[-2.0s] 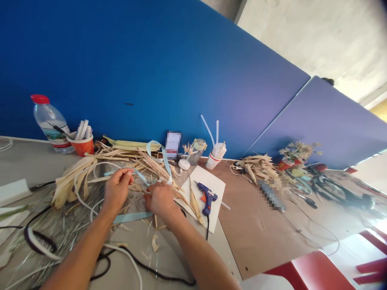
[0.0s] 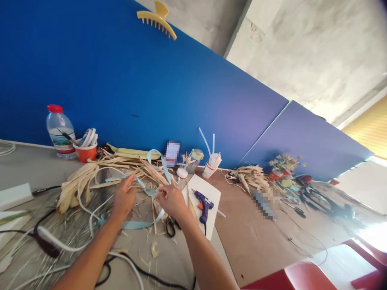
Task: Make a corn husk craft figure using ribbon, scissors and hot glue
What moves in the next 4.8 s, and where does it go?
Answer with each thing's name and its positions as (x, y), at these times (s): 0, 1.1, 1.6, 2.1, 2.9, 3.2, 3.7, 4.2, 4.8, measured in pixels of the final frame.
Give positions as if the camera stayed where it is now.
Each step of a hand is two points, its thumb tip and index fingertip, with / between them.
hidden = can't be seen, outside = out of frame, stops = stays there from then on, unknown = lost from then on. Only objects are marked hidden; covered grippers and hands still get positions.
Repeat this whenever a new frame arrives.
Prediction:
light blue ribbon: (148, 191) (152, 193) (150, 196) (150, 195) (145, 178) stops
wide pale corn husk piece: hidden (140, 182) (133, 179) (145, 178) (162, 197) (162, 192) (165, 212) (165, 229) (167, 241)
left hand: (136, 185)/(136, 175) (143, 181)/(142, 182) (135, 179)/(133, 179) (142, 184)/(142, 178) (157, 202)/(158, 201) (154, 197)/(152, 197) (158, 217)/(157, 216) (155, 232)/(156, 233) (157, 247)/(158, 249)
right hand: (156, 195)/(156, 193) (159, 195)/(165, 187) (161, 183)/(160, 180) (163, 170)/(159, 168) (162, 197)/(161, 193) (172, 191)/(170, 189) (177, 207)/(172, 210) (172, 201)/(168, 203) (152, 188)/(146, 189)

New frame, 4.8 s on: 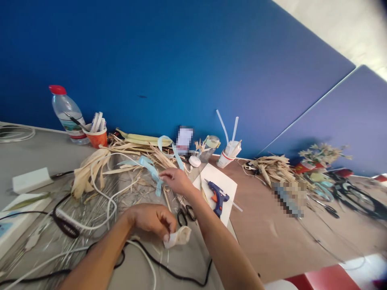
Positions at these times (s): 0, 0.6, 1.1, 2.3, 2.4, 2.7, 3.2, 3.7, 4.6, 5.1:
light blue ribbon: (152, 171) (142, 158) stops
looped light blue ribbon: (176, 152) (176, 152) (176, 152) (176, 152) (176, 152) (176, 152) (176, 152) (172, 146) (170, 145) (169, 144)
wide pale corn husk piece: (178, 237) (175, 230) (175, 228) (166, 177) (161, 171) (157, 169) (155, 168) (142, 162) (172, 198) (172, 206)
left hand: (167, 244)/(169, 243) (165, 237)/(167, 236) (167, 234)/(168, 232) (158, 183)/(159, 181) (157, 178)/(156, 174) (154, 174)/(152, 172) (152, 172)/(149, 172) (141, 166)/(137, 167) (164, 203)/(164, 204) (163, 212)/(164, 213)
right hand: (162, 177)/(157, 177) (135, 182)/(133, 180) unknown

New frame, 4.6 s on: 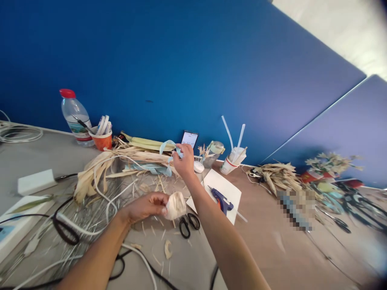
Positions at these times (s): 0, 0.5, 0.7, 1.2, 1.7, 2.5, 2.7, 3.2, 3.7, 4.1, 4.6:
looped light blue ribbon: (175, 150) (173, 149) (173, 150) (173, 152) (174, 149) (170, 136) (178, 171) (191, 171) stops
wide pale corn husk piece: (175, 205) (173, 213) (171, 211) (172, 208) (173, 206) (166, 182) (157, 176) (150, 171) (174, 188) (176, 197) (178, 198)
long narrow corn husk strip: hidden hidden hidden hidden (155, 152) (171, 115) (156, 138) (179, 129) (185, 200) (178, 206) (176, 207)
left hand: (168, 211)/(167, 212) (166, 221)/(167, 221) (167, 218)/(166, 219) (167, 216)/(166, 217) (168, 214)/(167, 215) (162, 188)/(164, 188) (156, 181)/(157, 181) (151, 176)/(151, 173) (168, 190)/(168, 186) (170, 196)/(173, 185) (174, 194)/(177, 194)
right hand: (174, 151)/(175, 145) (158, 166)/(152, 163) (154, 163)/(148, 159) (156, 167)/(151, 166) (157, 156)/(153, 155) (173, 124)/(170, 125) (165, 143)/(159, 140) (175, 134)/(174, 133) (185, 192)/(184, 189) (178, 201)/(177, 196) (178, 199)/(177, 201)

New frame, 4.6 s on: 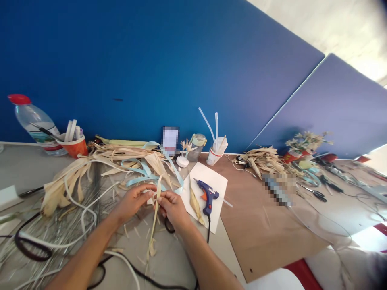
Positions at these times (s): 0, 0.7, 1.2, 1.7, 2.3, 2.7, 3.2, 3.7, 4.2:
long narrow corn husk strip: (157, 205) (159, 201) (156, 207) (143, 187) (130, 199) (151, 200) (155, 201) (158, 202) (153, 206)
thin corn husk sliver: hidden hidden hidden (176, 187) (232, 174) (179, 181) hidden hidden hidden
left hand: (154, 193)/(158, 192) (158, 194)/(153, 198) (159, 198)/(158, 200) (140, 188)/(138, 188) (132, 183)/(130, 180) (147, 190)/(146, 190) (154, 193)/(152, 194) (157, 197)/(156, 200) (157, 196)/(153, 203)
right hand: (158, 198)/(157, 200) (162, 196)/(160, 200) (159, 196)/(162, 201) (187, 180)/(187, 186) (231, 177)/(230, 180) (182, 181)/(182, 184) (164, 196)/(159, 187) (156, 198)/(161, 201) (155, 200)/(159, 203)

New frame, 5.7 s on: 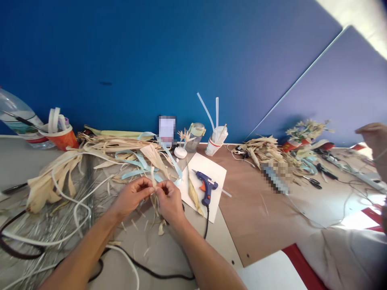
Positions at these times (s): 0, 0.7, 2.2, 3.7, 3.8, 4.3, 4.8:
long narrow corn husk strip: (154, 196) (154, 198) (156, 204) (148, 185) (144, 181) (146, 188) (150, 190)
left hand: (156, 187)/(152, 190) (157, 188)/(155, 190) (156, 196)/(151, 200) (147, 183)/(143, 186) (144, 181)/(140, 183) (142, 177)/(140, 180) (148, 181)/(148, 184)
right hand: (157, 188)/(157, 190) (154, 188)/(158, 192) (153, 195)/(159, 198) (183, 184)/(185, 188) (201, 181)/(201, 186) (199, 172)/(198, 175) (161, 187)/(160, 178)

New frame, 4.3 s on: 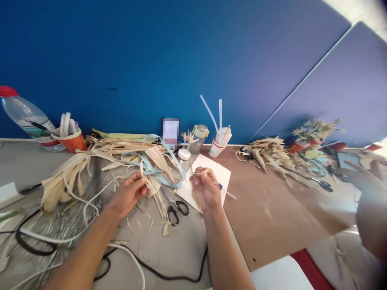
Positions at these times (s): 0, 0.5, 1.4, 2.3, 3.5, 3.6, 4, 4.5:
long narrow corn husk strip: (151, 189) (155, 191) (159, 204) (157, 195) (135, 174) (144, 179) (160, 191) (159, 199)
left hand: (147, 178)/(145, 181) (153, 182)/(153, 185) (161, 194)/(156, 201) (155, 184)/(154, 188) (133, 171)/(129, 173) (143, 176)/(141, 178) (158, 187)/(162, 187) (155, 185)/(153, 191)
right hand: (202, 173)/(202, 176) (165, 188)/(164, 179) (158, 197)/(163, 199) (156, 198)/(155, 188) (185, 180)/(181, 176) (175, 186)/(171, 182) (163, 196)/(160, 197) (156, 199)/(155, 204)

